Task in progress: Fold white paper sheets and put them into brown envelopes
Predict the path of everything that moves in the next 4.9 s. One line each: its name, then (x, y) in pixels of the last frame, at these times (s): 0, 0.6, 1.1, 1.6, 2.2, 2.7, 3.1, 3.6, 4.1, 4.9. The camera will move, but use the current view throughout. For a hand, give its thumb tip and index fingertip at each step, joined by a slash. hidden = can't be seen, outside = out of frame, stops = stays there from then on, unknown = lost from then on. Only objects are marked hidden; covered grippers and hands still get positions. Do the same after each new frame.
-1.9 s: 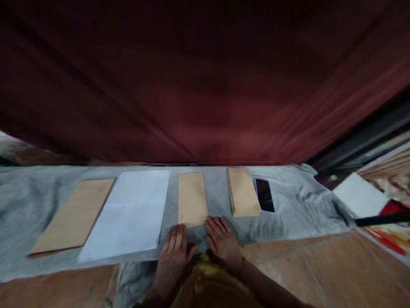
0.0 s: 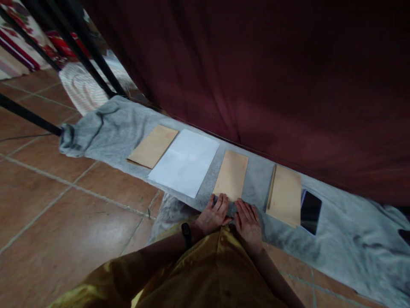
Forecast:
brown envelope: (231, 175) (232, 175) (230, 176) (234, 174) (238, 176) (234, 178) (235, 178) (235, 177) (235, 177) (240, 174)
left hand: (230, 219)/(231, 201) (217, 201)/(220, 191) (223, 189)/(219, 185) (227, 191)/(221, 190) (239, 196)/(232, 181) (220, 192)/(220, 182) (222, 207)/(227, 200) (217, 197)/(217, 189) (227, 194)/(219, 180) (243, 200)/(235, 190)
right hand: (237, 216)/(235, 202) (239, 212)/(236, 199) (242, 201)/(241, 190) (245, 199)/(236, 200) (239, 205)/(236, 187) (228, 214)/(228, 200) (235, 217)/(235, 202) (241, 219)/(241, 203) (231, 213)/(230, 200) (254, 199)/(250, 194)

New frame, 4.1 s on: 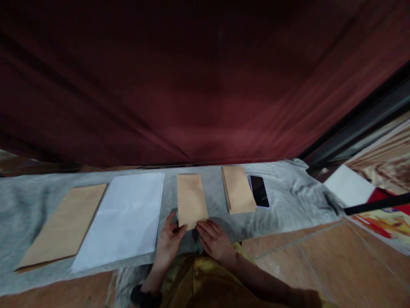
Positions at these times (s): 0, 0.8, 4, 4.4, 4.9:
brown envelope: (192, 200) (192, 197) (235, 192) stops
left hand: (187, 224)/(177, 213) (200, 222)/(194, 215) (200, 220)/(201, 205) (152, 236)/(130, 234) (134, 252)/(142, 242)
right hand: (201, 239)/(195, 228) (210, 215)/(208, 210) (254, 213)/(255, 204) (204, 225)/(201, 220) (187, 226)/(182, 225)

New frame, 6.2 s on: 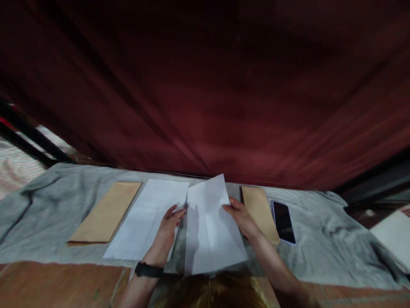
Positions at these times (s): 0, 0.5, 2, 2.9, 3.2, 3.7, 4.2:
white paper sheet: (212, 225) (204, 189) (212, 222) stops
left hand: (185, 210)/(180, 206) (185, 195)/(184, 189) (183, 237)/(197, 230) (206, 260)/(204, 236) (199, 267)/(207, 250) (194, 262)/(207, 251) (191, 258)/(204, 248)
right hand: (222, 207)/(220, 204) (233, 195)/(231, 191) (242, 264)/(225, 244) (240, 262)/(226, 244) (245, 265)/(226, 250) (202, 227)/(196, 216) (219, 206)/(211, 198)

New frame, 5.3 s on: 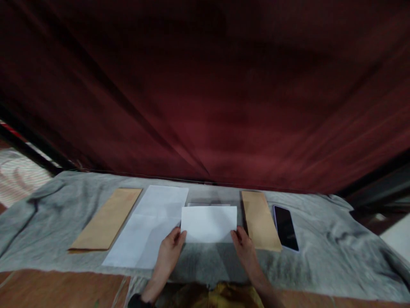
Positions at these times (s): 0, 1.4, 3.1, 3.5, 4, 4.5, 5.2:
left hand: (185, 232)/(183, 240) (185, 227)/(185, 221) (204, 254)/(210, 239) (198, 256)/(210, 240) (198, 258)/(210, 240) (200, 255)/(209, 241) (193, 260)/(198, 253)
right hand: (232, 232)/(231, 235) (208, 238)/(204, 224) unknown

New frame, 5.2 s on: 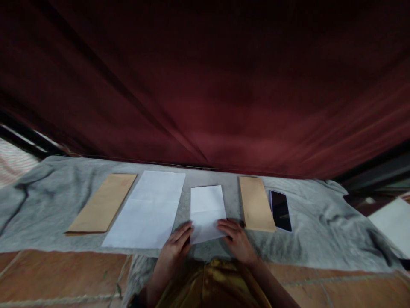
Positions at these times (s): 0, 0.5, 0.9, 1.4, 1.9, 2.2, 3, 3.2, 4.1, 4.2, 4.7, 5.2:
white paper sheet: (208, 213) (207, 209) (207, 205) (208, 207) (207, 205) stops
left hand: (190, 240)/(195, 234) (191, 227)/(194, 227) (191, 217)/(191, 221) (189, 217)/(191, 221) (189, 212)/(190, 213) (189, 212)/(189, 211) (207, 227)/(207, 212) (209, 228)/(207, 211) (208, 228)/(205, 210) (206, 223)/(203, 206) (205, 210)/(196, 197) (204, 235)/(199, 216)
right hand: (223, 234)/(215, 229) (225, 227)/(220, 222) (224, 216)/(223, 215) (225, 213)/(223, 214) (223, 208)/(222, 204) (223, 208)/(222, 204) (223, 210)/(221, 206) (223, 209)/(221, 204) (211, 207)/(210, 196) stops

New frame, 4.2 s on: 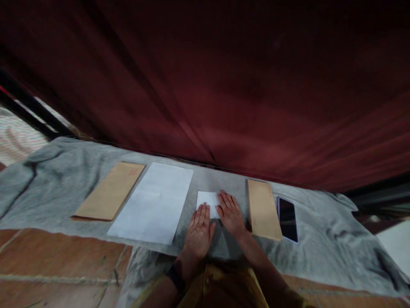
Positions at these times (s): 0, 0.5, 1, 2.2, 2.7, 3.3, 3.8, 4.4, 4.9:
white paper sheet: (211, 204) (212, 204) (211, 204) (214, 205) (212, 206) (215, 206) (214, 217) stops
left hand: (212, 223)/(211, 205) (211, 209)/(203, 195) (209, 234)/(205, 214) (213, 242)/(204, 217) (211, 241)/(201, 217) (208, 237)/(199, 215) (192, 225)/(191, 207) (209, 224)/(211, 206) (204, 227)/(199, 209)
right hand: (219, 207)/(219, 195) (219, 208)/(218, 195) (219, 207)/(219, 195) (222, 236)/(225, 217) (223, 212)/(223, 200) (222, 195)/(219, 195) (223, 231)/(215, 230) (214, 220)/(213, 205) (221, 222)/(227, 206)

